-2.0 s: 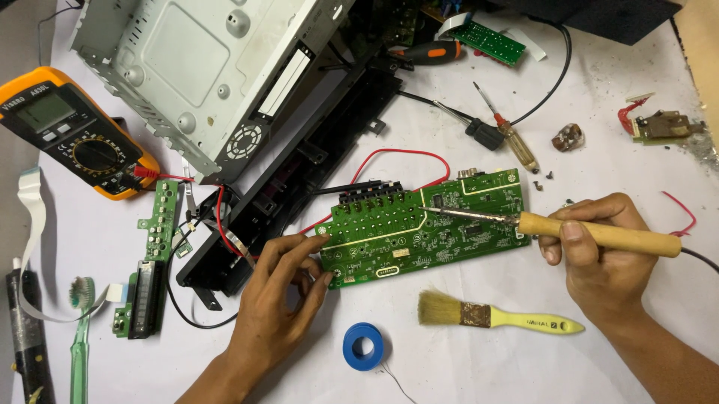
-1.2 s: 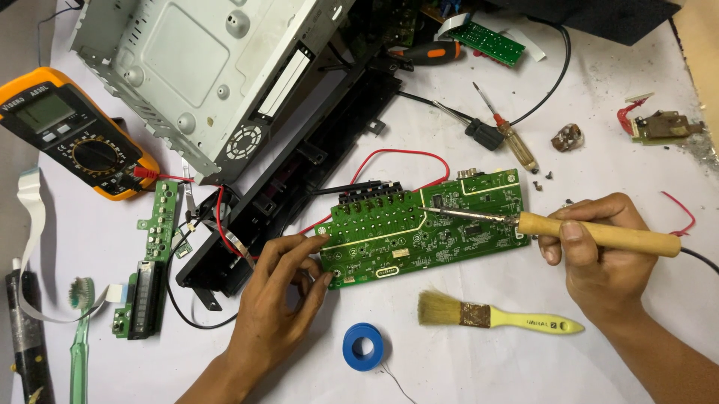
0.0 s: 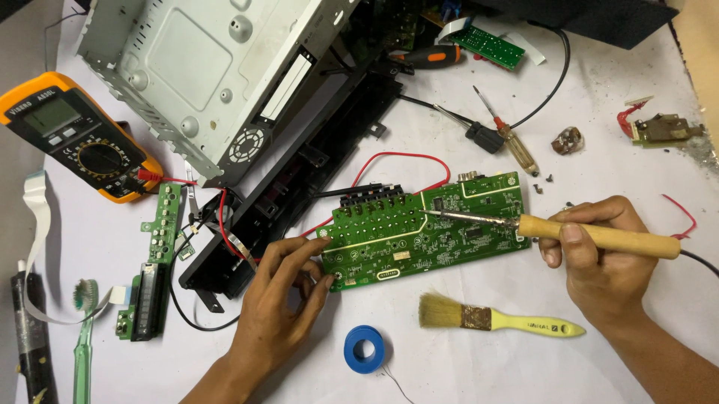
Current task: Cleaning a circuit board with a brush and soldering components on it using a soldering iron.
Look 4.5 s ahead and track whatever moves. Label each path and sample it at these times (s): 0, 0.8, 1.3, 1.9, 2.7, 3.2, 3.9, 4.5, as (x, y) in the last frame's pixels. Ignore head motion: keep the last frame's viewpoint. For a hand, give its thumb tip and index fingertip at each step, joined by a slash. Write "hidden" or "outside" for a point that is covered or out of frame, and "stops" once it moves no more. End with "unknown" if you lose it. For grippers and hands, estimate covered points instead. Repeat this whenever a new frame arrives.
soldering iron with wooden handle: (554, 230) (552, 230) (559, 231) (562, 230) (544, 237) stops
right hand: (567, 221)/(572, 223) (566, 221)/(567, 223) (578, 223)/(578, 222) (583, 221)/(579, 220) (561, 234)/(562, 228) (558, 230)/(560, 228) stops

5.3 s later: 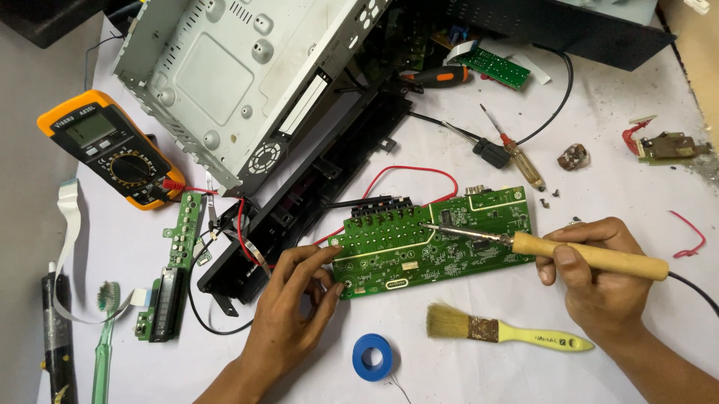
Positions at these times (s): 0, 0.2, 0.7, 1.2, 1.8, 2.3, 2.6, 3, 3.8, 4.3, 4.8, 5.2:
soldering iron with wooden handle: (546, 249) (546, 249) (547, 250) (547, 249) (547, 249) (555, 248) (557, 248) (563, 244) (565, 240) stops
left hand: (337, 285)/(338, 251) (337, 286)/(339, 250) (337, 285)/(339, 251) (336, 285)/(338, 251) (337, 285)/(339, 251) (337, 286)/(339, 250) (336, 285)/(339, 251) (352, 302)/(344, 253) stops
right hand: (561, 245)/(562, 239) (560, 245)/(561, 239) (561, 245)/(560, 240) (560, 244)/(563, 240) (560, 244)/(562, 240) (574, 244)/(572, 240) (575, 243)/(574, 238) (582, 239)/(578, 235) (588, 239)/(584, 233) (590, 230)/(586, 229) stops

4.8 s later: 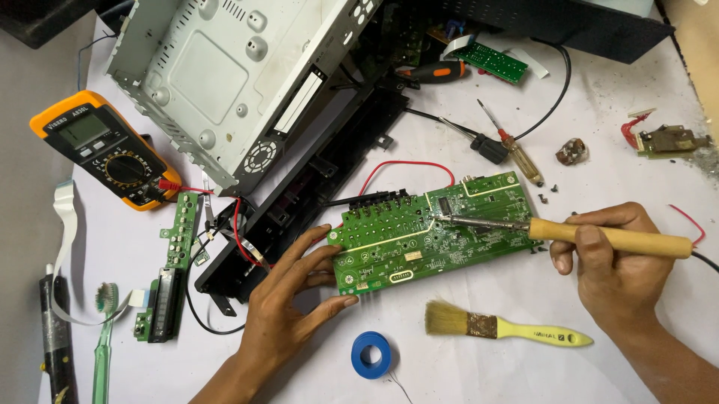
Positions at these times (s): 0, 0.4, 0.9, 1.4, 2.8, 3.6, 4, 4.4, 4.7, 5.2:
right hand: (587, 222)/(583, 226) (584, 223)/(579, 226) (582, 223)/(578, 226) (582, 224)/(578, 226) (582, 223)/(577, 226) (589, 221)/(583, 222) (589, 221)/(583, 223) (577, 230)/(574, 230) (574, 230)/(569, 228) (581, 227)/(576, 228)

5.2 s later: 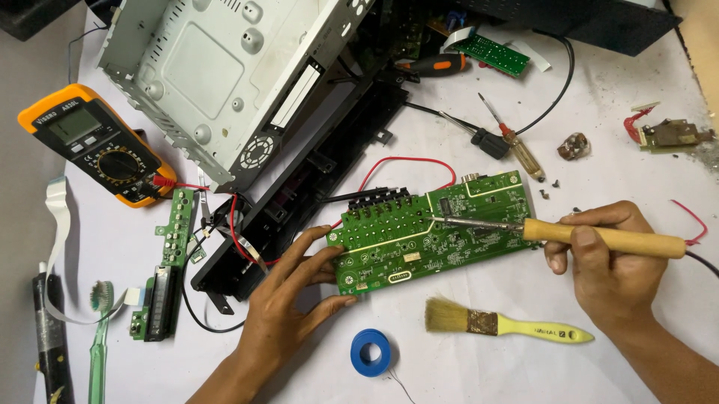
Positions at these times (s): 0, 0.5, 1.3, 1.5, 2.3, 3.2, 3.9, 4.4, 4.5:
soldering iron with wooden handle: (558, 232) outside (710, 175) (708, 173) (571, 229) (560, 229) stops
right hand: (584, 223)/(577, 224) outside outside outside (593, 230)/(586, 220) (576, 219)/(569, 224) stops

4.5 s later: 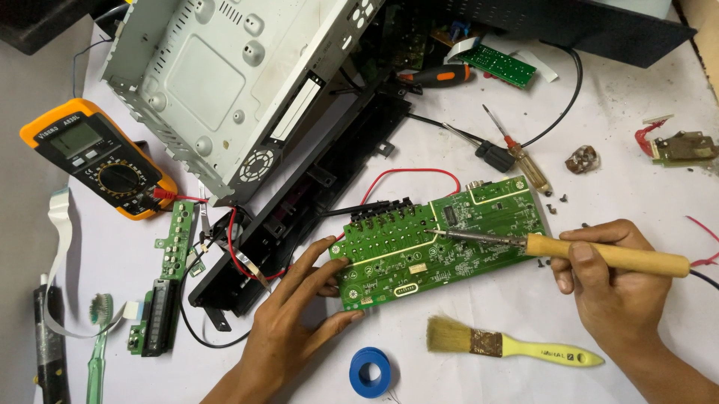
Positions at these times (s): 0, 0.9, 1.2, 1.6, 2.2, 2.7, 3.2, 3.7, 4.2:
soldering iron with wooden handle: (563, 249) (563, 253) (563, 254) (562, 252) (569, 251) (582, 251) (582, 252) (580, 250) (573, 253)
right hand: (578, 239)/(573, 243) (579, 242)/(572, 246) (579, 243)/(572, 245) (579, 242)/(571, 245) (589, 242)/(582, 244) (604, 248)/(594, 242) (606, 252)/(591, 243) (606, 251)/(591, 242) (593, 250)/(585, 245)

